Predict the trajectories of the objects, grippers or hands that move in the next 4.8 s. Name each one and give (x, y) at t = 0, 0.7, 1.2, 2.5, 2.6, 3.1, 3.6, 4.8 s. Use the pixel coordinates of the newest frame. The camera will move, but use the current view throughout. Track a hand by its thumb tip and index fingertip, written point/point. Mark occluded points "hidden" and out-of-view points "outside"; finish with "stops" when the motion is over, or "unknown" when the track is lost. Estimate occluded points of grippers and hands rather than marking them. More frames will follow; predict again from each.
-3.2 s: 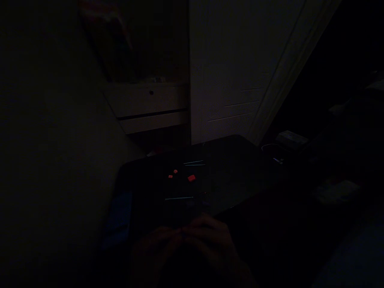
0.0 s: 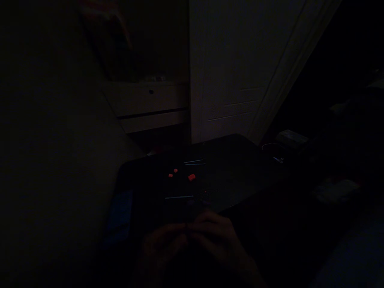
thin metal sculpting tool: (179, 197) (179, 197) (179, 197) (179, 221) (179, 221) (172, 220) (172, 222) (175, 219)
small dark red clay piece: (187, 227) (187, 233) hidden (165, 225) (165, 225) (171, 226) (171, 226) hidden
left hand: (185, 235)/(183, 228) (184, 236)/(182, 232) (183, 250)/(179, 241) (173, 224)/(171, 212) (173, 227)/(171, 213) (170, 227)/(175, 214) (170, 227)/(176, 215) (169, 227)/(173, 217)
right hand: (191, 235)/(185, 228) (192, 240)/(185, 238) (193, 248)/(187, 252) (194, 222)/(188, 223) (193, 225)/(188, 226) (184, 220)/(178, 222) (190, 221)/(176, 223) (185, 218)/(180, 221)

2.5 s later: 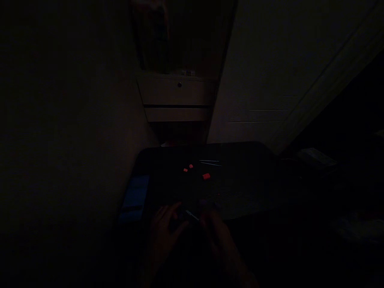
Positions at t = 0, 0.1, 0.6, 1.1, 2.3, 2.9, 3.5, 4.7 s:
thin metal sculpting tool: (193, 216) (194, 217) (186, 214) (185, 215) (190, 213) (184, 214) (182, 216) (181, 219)
left hand: (184, 217)/(182, 205) (183, 220)/(182, 206) (180, 219)/(186, 208) (180, 220)/(186, 209) (179, 219)/(184, 210) (176, 221)/(181, 212) stops
right hand: (204, 220)/(199, 221) (203, 223)/(198, 223) (195, 217)/(188, 217) (200, 219)/(186, 217) (196, 214)/(190, 216) (190, 215)/(188, 216) (186, 213)/(185, 216) (187, 220)/(186, 222)

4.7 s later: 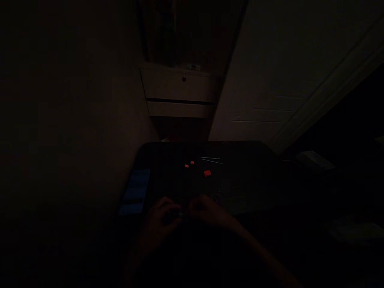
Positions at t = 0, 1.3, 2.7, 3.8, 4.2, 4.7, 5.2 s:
thin metal sculpting tool: (182, 214) (182, 212) (186, 211) (190, 215) (186, 221) (184, 219) (186, 217)
left hand: (178, 217)/(182, 209) (178, 212)/(179, 217) (177, 215)/(180, 218) (181, 215)/(181, 217) (179, 220)/(183, 204) (180, 218)/(180, 220) (180, 217)/(179, 222)
right hand: (187, 215)/(187, 217) (187, 211)/(186, 214) (184, 217)/(184, 217) (194, 214)/(188, 221) (192, 221)/(186, 224) (191, 223)/(183, 223) (196, 221)/(188, 225)

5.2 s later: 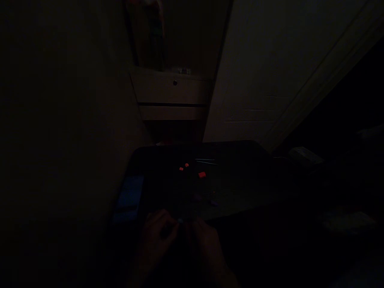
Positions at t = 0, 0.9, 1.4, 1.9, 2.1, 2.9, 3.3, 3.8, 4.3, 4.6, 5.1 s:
thin metal sculpting tool: (182, 222) (184, 218) (179, 217) (178, 218) (179, 217) (182, 213) (180, 213) (179, 216) (178, 215) (180, 213) (184, 208)
left hand: (175, 222)/(175, 227) (177, 219)/(174, 227) (179, 220)/(175, 221) (175, 218)/(176, 221) (174, 217)/(175, 223) (173, 218)/(175, 223) (175, 217)/(175, 223) (176, 220)/(177, 218) stops
right hand: (191, 224)/(184, 229) (192, 220)/(184, 226) (187, 222)/(180, 226) (186, 222)/(182, 226) (187, 221)/(182, 225) (189, 216)/(184, 220) (188, 218)/(184, 222) (186, 218)/(182, 222) (185, 219)/(181, 224) (187, 218)/(183, 222) (191, 212)/(185, 215)

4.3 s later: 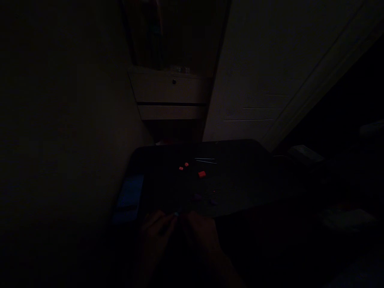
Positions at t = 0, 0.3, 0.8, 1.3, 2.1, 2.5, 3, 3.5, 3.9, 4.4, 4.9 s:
thin metal sculpting tool: (178, 214) (179, 213) (184, 207) (179, 213) (184, 208) (179, 213) (177, 215) (180, 211) (187, 206) (186, 207) (184, 212)
left hand: (176, 218)/(176, 218) (177, 217)/(176, 219) (171, 219)/(176, 216) (175, 218)/(175, 215) (173, 218)/(176, 216) (171, 221)/(177, 216) (175, 217)/(175, 217) (175, 215)/(175, 218) (175, 217)/(174, 216) (177, 213)/(180, 209) (180, 215)/(178, 209)
right hand: (184, 219)/(181, 223) (186, 217)/(182, 221) (191, 212)/(184, 215) (184, 217)/(180, 220) (192, 212)/(186, 215) (185, 218)/(181, 220) (183, 220)/(178, 222) (186, 216)/(182, 218) (194, 210)/(187, 211) (193, 210)/(187, 210) (189, 215)/(183, 217)

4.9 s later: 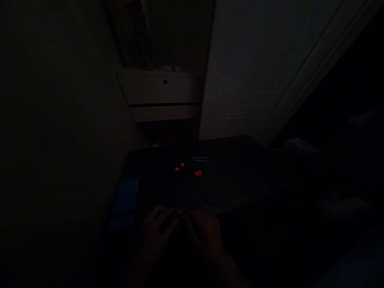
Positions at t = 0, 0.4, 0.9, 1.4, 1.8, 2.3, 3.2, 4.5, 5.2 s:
thin metal sculpting tool: (181, 213) (183, 212) (180, 213) (178, 214) (178, 214) (179, 212) (178, 215) (186, 202) (192, 214)
left hand: (177, 216)/(176, 210) (176, 216)/(175, 217) (176, 216)/(176, 214) (176, 215)/(178, 216) (174, 214)/(176, 216) (175, 213)/(176, 216) (173, 215)/(175, 217) (174, 215)/(175, 215) (178, 224)/(178, 221)
right hand: (187, 216)/(181, 218) (189, 217)/(182, 218) (187, 219)/(180, 219) (185, 218)/(178, 223) (183, 220)/(177, 222) (184, 220)/(179, 221) (183, 217)/(176, 222) (190, 208)/(185, 205) (182, 220)/(181, 219)

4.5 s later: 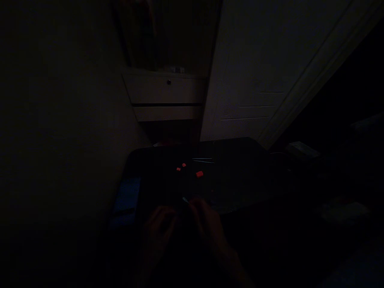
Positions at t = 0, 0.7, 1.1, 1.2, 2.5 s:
thin metal sculpting tool: (188, 202) (193, 214) (195, 216) (195, 216) (201, 226)
left hand: (175, 214)/(176, 215) (180, 223)/(179, 221) (182, 226)/(184, 223) (182, 227)/(183, 222) (179, 224)/(181, 225)
right hand: (192, 208)/(186, 205) (184, 219)/(182, 218) (184, 220)/(181, 220) (186, 220)/(183, 220) (186, 229)/(185, 226)

